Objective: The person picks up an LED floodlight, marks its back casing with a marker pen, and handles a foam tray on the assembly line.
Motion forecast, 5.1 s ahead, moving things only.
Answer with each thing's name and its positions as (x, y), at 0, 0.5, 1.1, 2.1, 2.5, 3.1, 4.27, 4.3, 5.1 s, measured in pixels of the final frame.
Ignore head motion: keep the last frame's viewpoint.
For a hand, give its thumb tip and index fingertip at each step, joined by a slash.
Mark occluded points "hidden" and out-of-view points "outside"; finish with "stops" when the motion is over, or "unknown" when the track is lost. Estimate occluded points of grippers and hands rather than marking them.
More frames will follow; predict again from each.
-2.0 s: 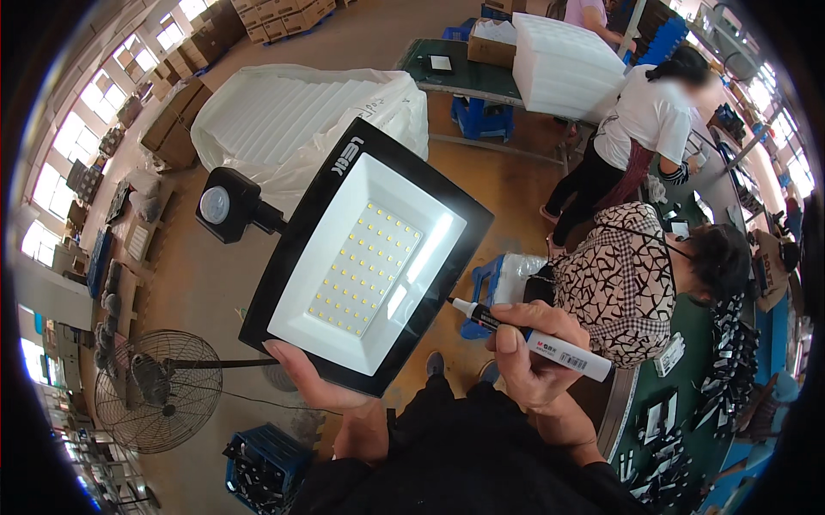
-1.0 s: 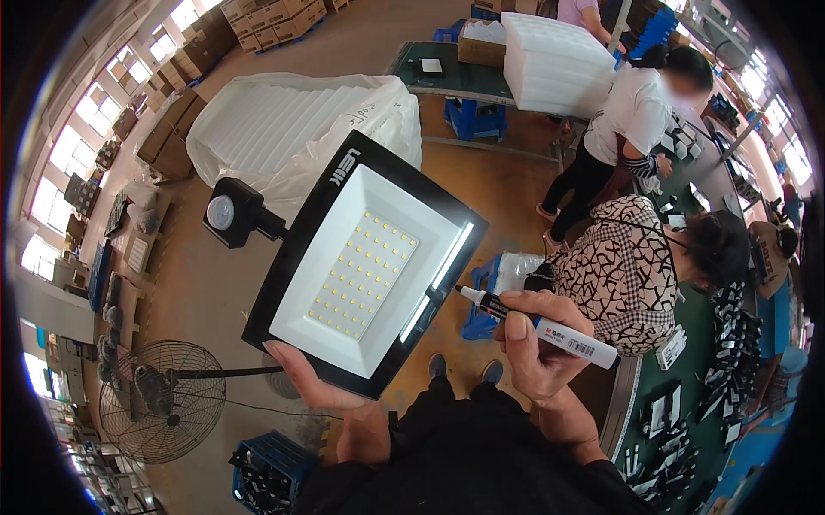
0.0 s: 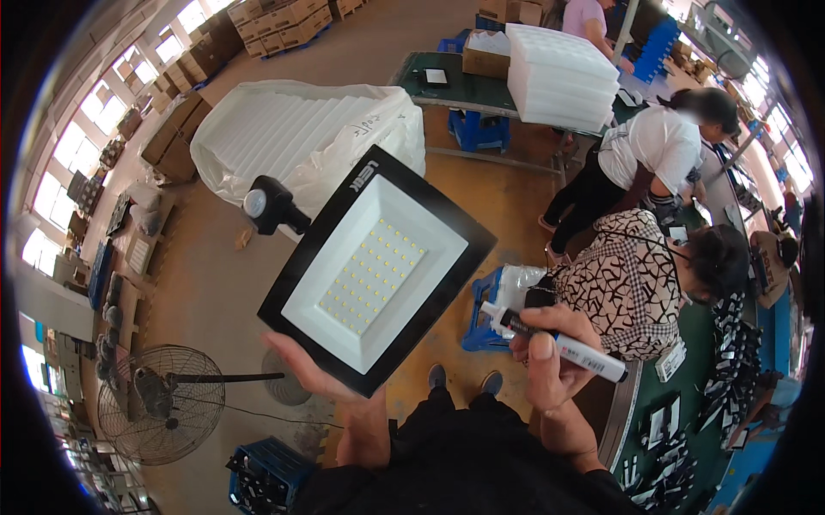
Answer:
black LED floodlight with motion sensor: (374, 273) (390, 234) (414, 235) (407, 232) (410, 224) (414, 221) (423, 257) (424, 256) (421, 287)
black and white marker pen: (556, 342) (495, 384) (499, 379) (502, 355) (500, 347) (497, 345) (620, 320) stops
left hand: (263, 338)/(282, 285) (298, 291)/(314, 238) (327, 299)/(323, 244) (323, 289)/(341, 236) (332, 281)/(341, 232) (333, 277)/(345, 231) (320, 266)/(361, 229) (321, 266)/(363, 229) (295, 322)/(319, 267)
right hand: (533, 334)/(528, 316) (465, 385)/(472, 368) (471, 377)/(480, 360) (470, 352)/(483, 338) (472, 343)/(484, 329) (474, 340)/(485, 326) (631, 328)/(621, 303) (632, 326)/(624, 302) (603, 317)/(609, 298)

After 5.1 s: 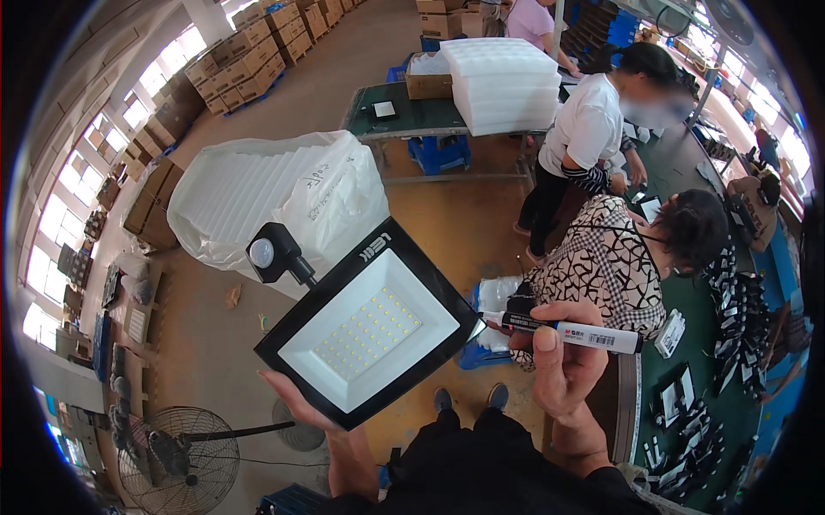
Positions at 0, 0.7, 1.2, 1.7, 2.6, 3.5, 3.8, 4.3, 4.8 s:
black LED floodlight with motion sensor: (369, 328) (363, 329) (366, 330) (382, 331) (382, 332) (391, 342) (393, 344) (380, 339) (365, 338)
black and white marker pen: (562, 331) (543, 313) (545, 319) (553, 282) (569, 258) (553, 266) (560, 242) (524, 219) (466, 230)
left hand: (263, 374)/(277, 324) (278, 390)/(273, 337) (262, 379)/(276, 330) (272, 376)/(287, 328) (276, 372)/(285, 322) (279, 382)/(303, 334) (294, 398)/(328, 343) (303, 377)/(338, 328) (278, 359)/(312, 323)
right hand: (535, 332)/(540, 311) (514, 315)/(519, 296) (521, 320)/(524, 301) (523, 287)/(523, 265) (542, 257)/(537, 243) (522, 270)/(523, 240) (541, 245)/(533, 213) (507, 226)/(501, 193) (469, 235)/(441, 206)

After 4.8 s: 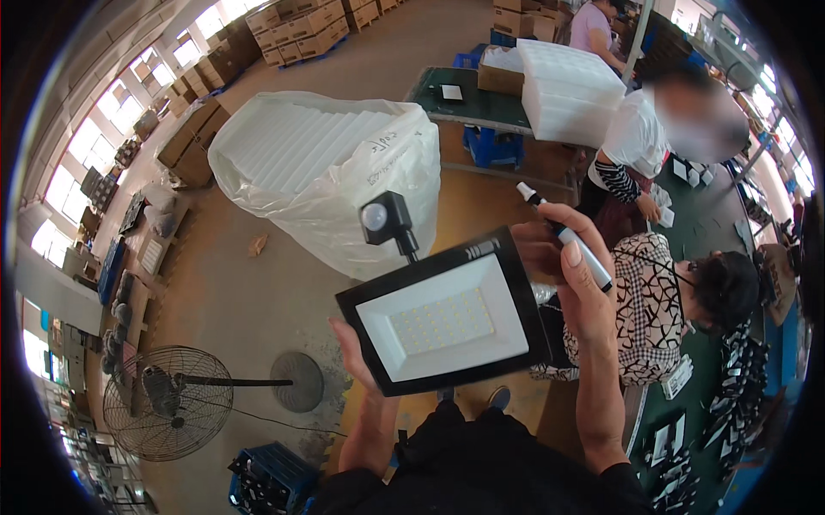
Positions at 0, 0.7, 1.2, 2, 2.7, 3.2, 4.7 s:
black LED floodlight with motion sensor: (441, 319) (438, 295) (565, 396) (664, 476) (695, 418) (510, 147) (490, 7)
black and white marker pen: (567, 237) (532, 313) (622, 449) (671, 454) (719, 453) (533, 147) (549, 52)
left hand: (329, 324)/(375, 293) (338, 375)/(371, 306) (456, 348)/(514, 345) (692, 430)/(679, 449) (630, 373)/(632, 379) (495, 187)/(503, 144) outside
right hand: (576, 243)/(544, 208) (543, 306)/(513, 278) (638, 447)/(629, 415) (699, 486)/(705, 470) (680, 486)/(716, 457) (499, 164)/(520, 131) (547, 52)/(548, 50)

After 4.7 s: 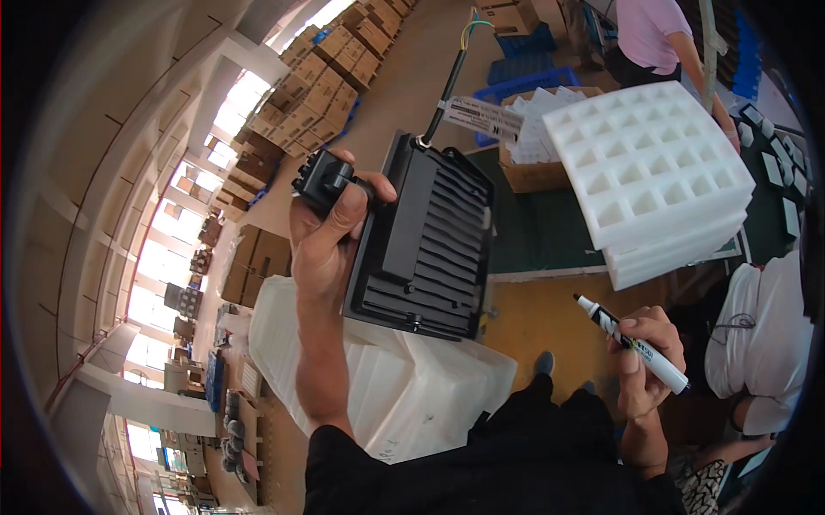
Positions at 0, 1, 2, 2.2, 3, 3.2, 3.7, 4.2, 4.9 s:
black LED floodlight with motion sensor: (423, 242) (392, 263) (408, 253) (409, 250) (416, 248) (418, 248) (427, 246) (419, 271) (429, 312)
black and white marker pen: (634, 344) (510, 393) (530, 374) (529, 374) (544, 373) (530, 373) (533, 362) (597, 301) (606, 333)
left hand: (353, 190)/(351, 155) (287, 210)/(306, 169) (307, 196)/(324, 158) (309, 193)/(325, 155) (313, 196)/(329, 158) (314, 195)/(331, 156) (319, 202)/(335, 162) (297, 239)/(314, 186) (313, 299)/(330, 228)
right hand: (626, 356)/(634, 321) (494, 397)/(500, 379) (512, 379)/(519, 363) (514, 375)/(519, 361) (528, 374)/(533, 361) (514, 375)/(521, 361) (515, 364)/(523, 344) (594, 309)/(588, 280) (592, 330)/(595, 305)

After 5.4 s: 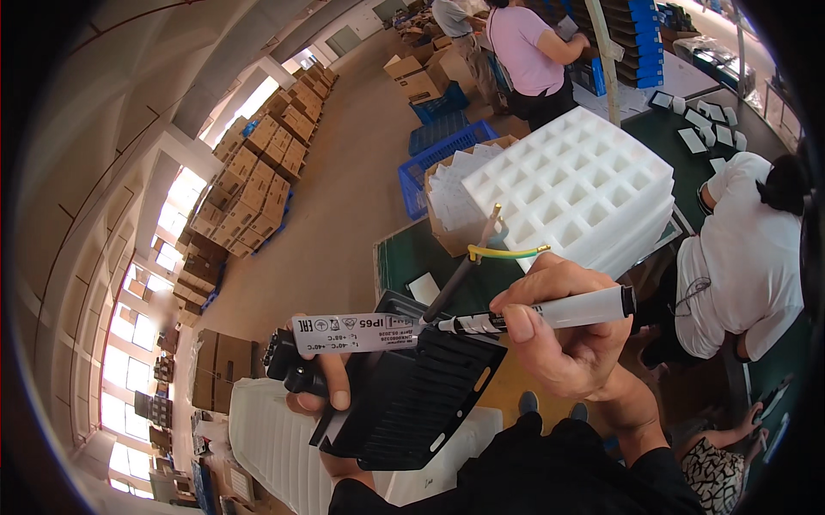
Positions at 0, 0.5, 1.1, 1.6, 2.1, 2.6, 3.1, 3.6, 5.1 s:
black LED floodlight with motion sensor: (410, 386) (417, 386) (422, 373) (428, 364) (426, 361) (413, 369) (386, 363) (380, 334) (376, 313)
black and white marker pen: (538, 314) (533, 308) (535, 296) (524, 273) (517, 253) (498, 261) (550, 304) (537, 368) (479, 398)
left hand: (303, 395)/(303, 332) (312, 401)/(311, 346) (320, 376)/(322, 330) (306, 363)/(324, 315) (297, 352)/(313, 298) (301, 353)/(310, 293) (278, 348)/(293, 306) (281, 305)/(299, 278) (284, 279)/(297, 248)
right hand: (500, 317)/(505, 311) (496, 309)/(508, 306) (498, 296)/(516, 294) (491, 273)/(505, 276) (483, 262)/(498, 263) (466, 266)/(482, 273) (540, 300)/(528, 288) (531, 382)/(525, 354) (468, 407)/(457, 388)

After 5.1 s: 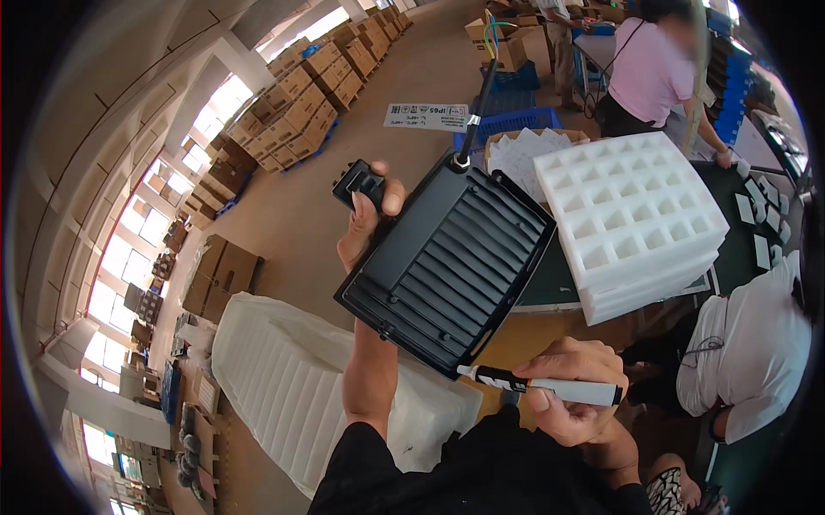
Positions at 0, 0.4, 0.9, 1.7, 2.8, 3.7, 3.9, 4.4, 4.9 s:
black LED floodlight with motion sensor: (446, 264) (448, 275) (467, 307) (467, 339) (476, 344) (420, 243) (407, 236) (370, 151) (371, 147)
black and white marker pen: (540, 386) (557, 376) (595, 365) (661, 349) (699, 301) (588, 363) (566, 360) (591, 368) (622, 362)
left hand: (351, 198)/(376, 167) (357, 212)/(381, 175) (361, 271)/(385, 210) (389, 405)/(426, 363) (414, 375)/(429, 305) (413, 169)/(404, 146) (361, 163)/(374, 134) (262, 80)/(294, 62) (258, 91)/(280, 86)
right hand: (523, 393)/(522, 371) (548, 387)/(547, 361) (592, 375)/(586, 347) (681, 343)/(655, 332) (729, 308)/(709, 291) (596, 388)/(598, 350) (566, 397)/(575, 351) (625, 389)/(596, 350) (653, 387)/(621, 343)

